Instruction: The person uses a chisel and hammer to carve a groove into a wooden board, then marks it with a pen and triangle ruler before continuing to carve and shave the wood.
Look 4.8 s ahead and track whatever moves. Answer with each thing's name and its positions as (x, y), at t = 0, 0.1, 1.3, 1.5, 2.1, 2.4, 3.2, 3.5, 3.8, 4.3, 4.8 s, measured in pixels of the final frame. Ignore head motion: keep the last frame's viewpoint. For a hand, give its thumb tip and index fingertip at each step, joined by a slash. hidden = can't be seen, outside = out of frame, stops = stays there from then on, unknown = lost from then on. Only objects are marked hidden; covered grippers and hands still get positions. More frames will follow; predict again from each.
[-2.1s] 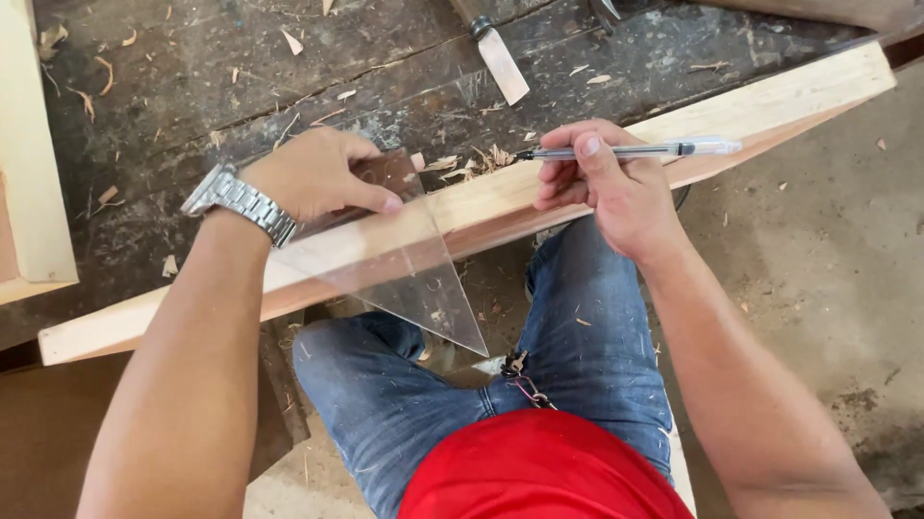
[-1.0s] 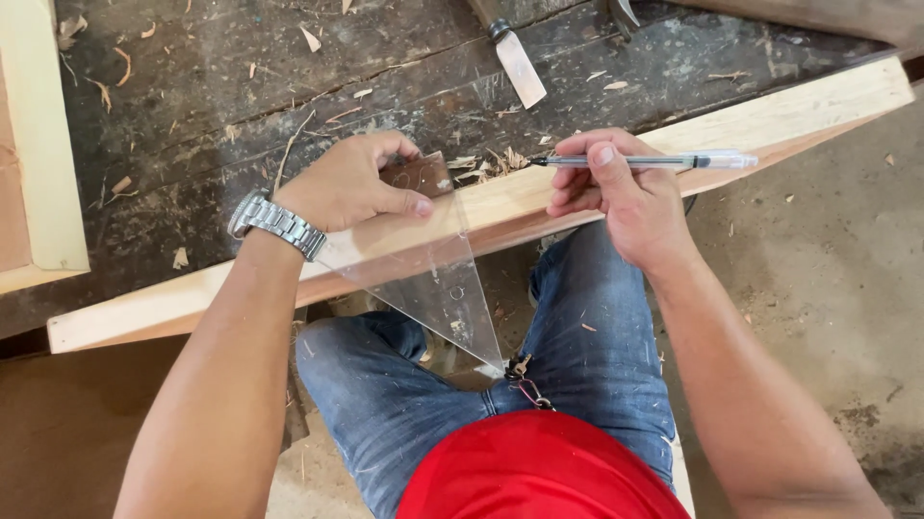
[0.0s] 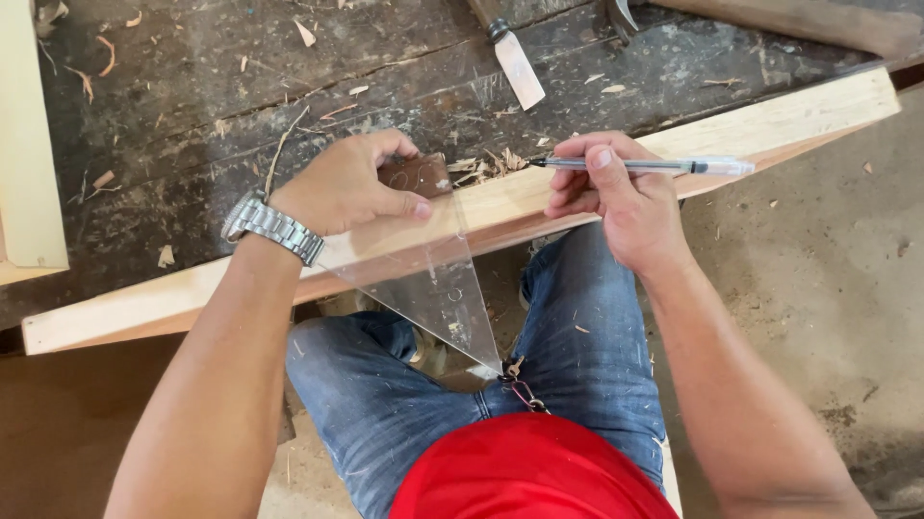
clear triangle ruler with wooden base: (420, 261) (420, 259) (429, 257) (427, 255) (368, 221) (193, 120) (189, 84) stops
clear ballpoint pen: (644, 166) (642, 168) (500, 246) (536, 279) (655, 145) (410, 43) (338, 79) stops
wood-handled chisel with white cap: (498, 30) (498, 30) (498, 30) (498, 30) (498, 30) (498, 30) (532, 8) (562, 69) (374, 95) (425, 106) (410, 112)
claw hammer with wooden handle: (758, 13) (758, 13) (758, 13) (758, 13) (758, 13) (758, 13) (758, 13) (758, 13) (758, 13) (697, 13) (831, 71)
left hand: (425, 213)/(416, 164) (427, 213)/(415, 166) (426, 212)/(407, 155) (425, 210)/(408, 153) (359, 169)/(345, 123) (137, 84)/(114, 80) (335, 167)/(287, 146) (232, 151)/(169, 132) (429, 69)/(422, 41) (479, 82)/(466, 55) (453, 74)/(450, 101)
right hand: (597, 146)/(564, 150) (572, 158)/(551, 155) (461, 222)/(460, 206) (488, 261)/(491, 253) (569, 180)/(572, 203) (400, 82)/(453, 101) (545, 16)/(536, 19) (576, 75)/(560, 70) (432, 147)/(420, 107) (692, 38)/(716, 11) (787, 75)/(790, 88)

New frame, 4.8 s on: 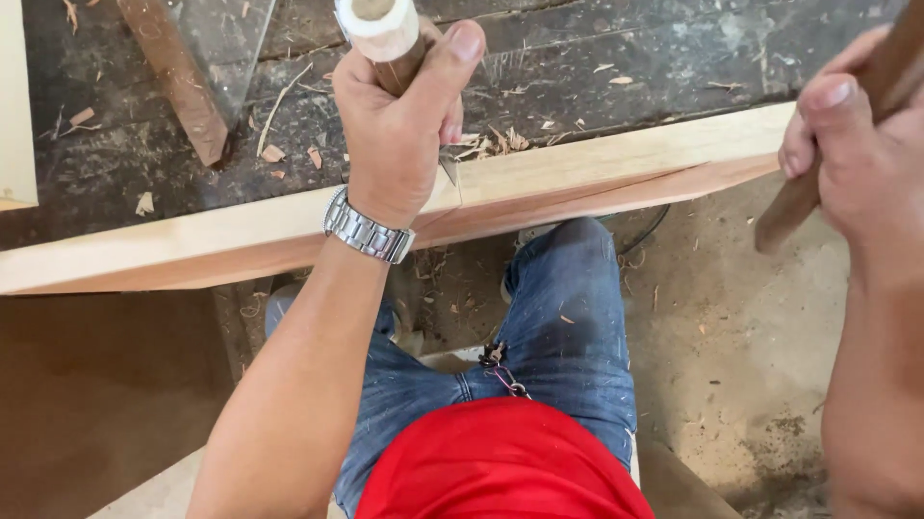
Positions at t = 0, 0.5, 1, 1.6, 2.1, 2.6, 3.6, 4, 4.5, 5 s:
wood-handled chisel with white cap: hidden hidden (637, 115) (674, 106) hidden hidden hidden (688, 82) hidden hidden
claw hammer with wooden handle: (884, 79) (844, 119) (804, 157) (806, 170) (840, 140) (674, 53) outside (866, 59) outside outside
left hand: (463, 43)/(457, 75) (482, 46)/(471, 88) (480, 53)/(476, 81) (484, 57)/(469, 93) (499, 50)/(478, 96) (522, 75)/(503, 81) (536, 53)/(520, 64) (517, 43)/(496, 64) (534, 60)/(518, 72) (538, 57)/(520, 73)
right hand: (833, 81)/(833, 96) (750, 144)/(771, 163) (727, 175)/(757, 165) (719, 180)/(751, 168) (738, 159)/(780, 136) (622, 95)/(668, 77) (654, 99)/(695, 104) (732, 33)/(745, 49) (728, 73)/(765, 65) (742, 17)/(784, 30)

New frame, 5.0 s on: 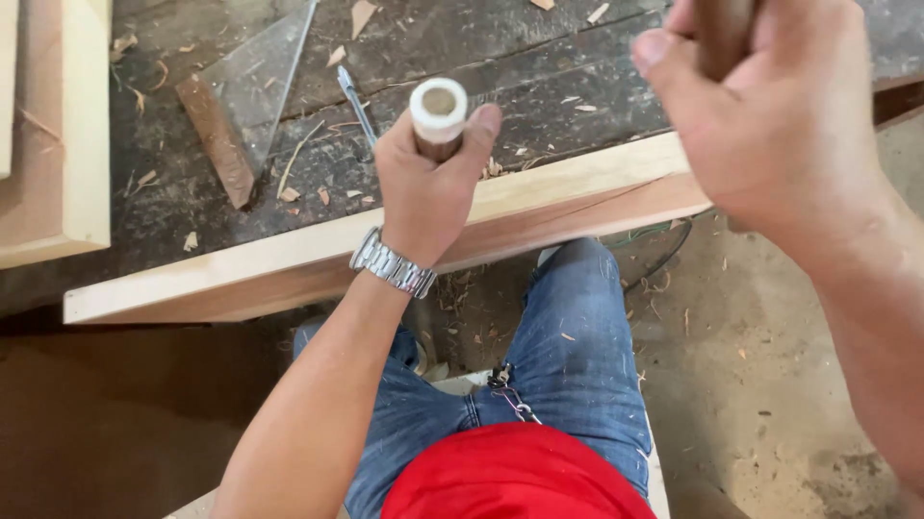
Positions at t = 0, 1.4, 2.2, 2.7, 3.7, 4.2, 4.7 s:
wood-handled chisel with white cap: (439, 147) (254, 208) (264, 238) (264, 228) (235, 209) (269, 225) (258, 228)
claw hammer with wooden handle: (722, 29) (65, 198) (150, 239) (153, 218) (76, 186) (33, 169) (20, 176)
left hand: (484, 103)/(474, 117) (230, 185)/(247, 190) (288, 201)/(285, 187) (279, 190)/(286, 175) (224, 191)/(239, 192) (261, 201)/(269, 208) (254, 207)/(259, 214)
right hand: (637, 57)/(674, 63) (117, 169)/(116, 148) (127, 174)/(124, 162) (112, 176)/(116, 161) unknown

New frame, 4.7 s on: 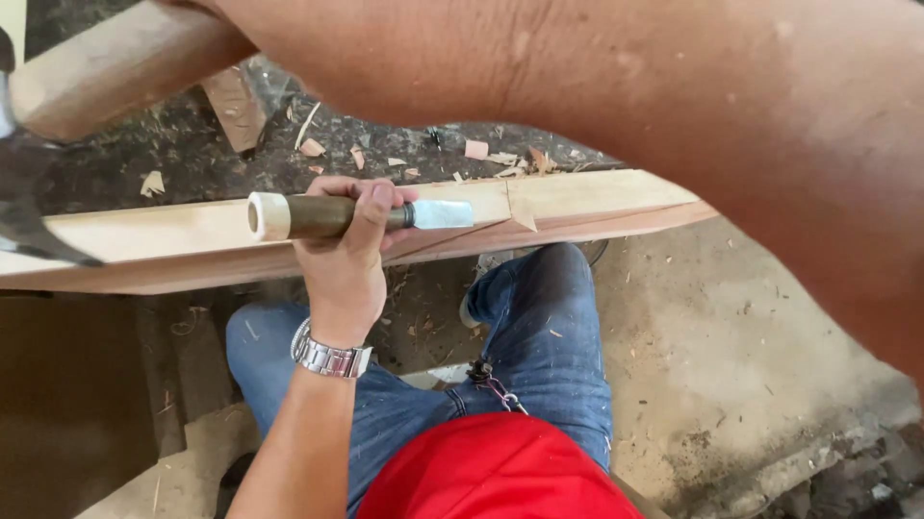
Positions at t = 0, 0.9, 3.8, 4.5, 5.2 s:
wood-handled chisel with white cap: (367, 215) (374, 218) (395, 181) (386, 192) (360, 196)
claw hammer with wooden handle: (152, 58) (134, 116) hidden (311, 129) (296, 126)
left hand: (379, 191)/(365, 197) (382, 192)/(372, 201) (411, 166)/(396, 166) (398, 165)/(385, 171) (378, 178)/(367, 177)
right hand: (198, 14)/(241, 37) (269, 137)/(285, 108) unknown

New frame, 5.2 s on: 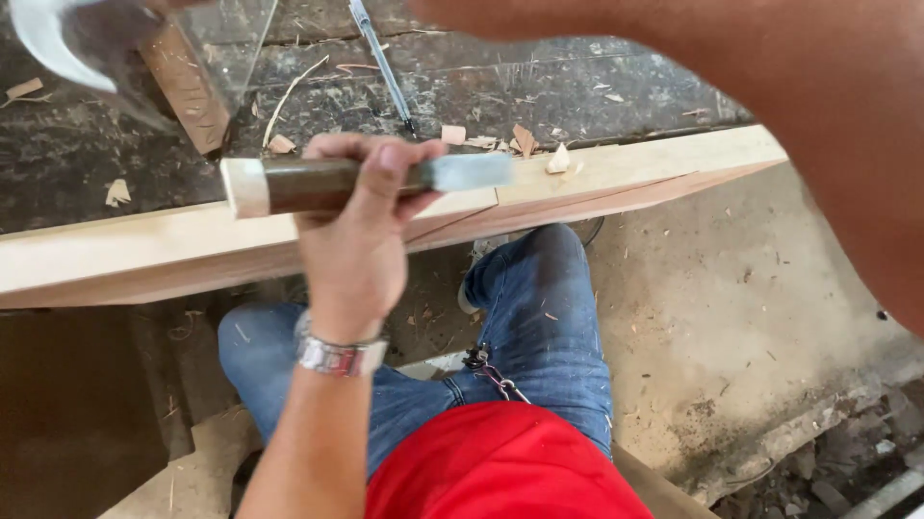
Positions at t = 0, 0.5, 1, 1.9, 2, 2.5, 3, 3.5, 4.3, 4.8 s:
wood-handled chisel with white cap: (372, 182) (369, 191) (303, 218) (591, 75) (619, 77) (604, 96) (584, 88) (576, 112) (481, 92) (478, 96)
claw hammer with wooden handle: (297, 106) (284, 103) (463, 103) (648, 104) stops
left hand: (392, 162)/(378, 161) (396, 170)/(379, 173) (315, 190)/(300, 189) (526, 154)/(465, 87) (527, 259)/(494, 198) (407, 197)/(385, 202) (396, 191)/(379, 207) (397, 180)/(384, 200) (485, 180)/(433, 185) (490, 179)/(432, 186)

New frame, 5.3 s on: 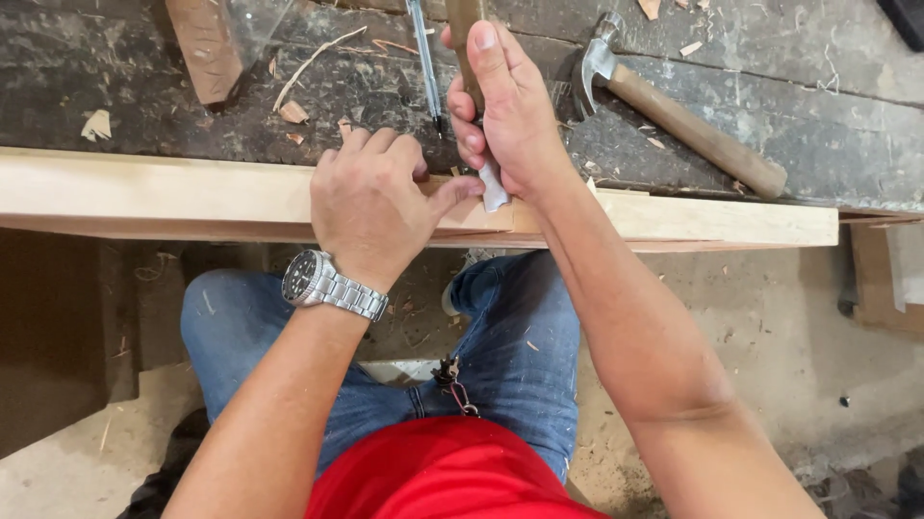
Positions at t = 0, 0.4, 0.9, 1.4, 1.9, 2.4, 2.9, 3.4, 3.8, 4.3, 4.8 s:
wood-handled chisel with white cap: (476, 89) (467, 84) (477, 80) (476, 91) (461, 99) (615, 64) (508, 88) (489, 108) (473, 94) (464, 106) (454, 113)
left hand: (482, 192)/(416, 184) (483, 200)/(417, 184) (484, 198)/(419, 187) (483, 205)/(418, 185) (478, 215)/(418, 186) (517, 266)/(478, 203) (500, 202)/(431, 189) (493, 227)/(425, 192) (478, 199)/(427, 192) (479, 210)/(425, 190) (478, 216)/(429, 188)
right hand: (482, 28)/(444, 44) (472, 38)/(439, 60) (482, 29)/(447, 52) (482, 45)/(449, 68) (465, 57)/(435, 86) outside (528, 23)/(480, 46) (506, 50)/(462, 75) (493, 29)/(447, 49) (468, 44)/(425, 64) (459, 55)/(418, 80)

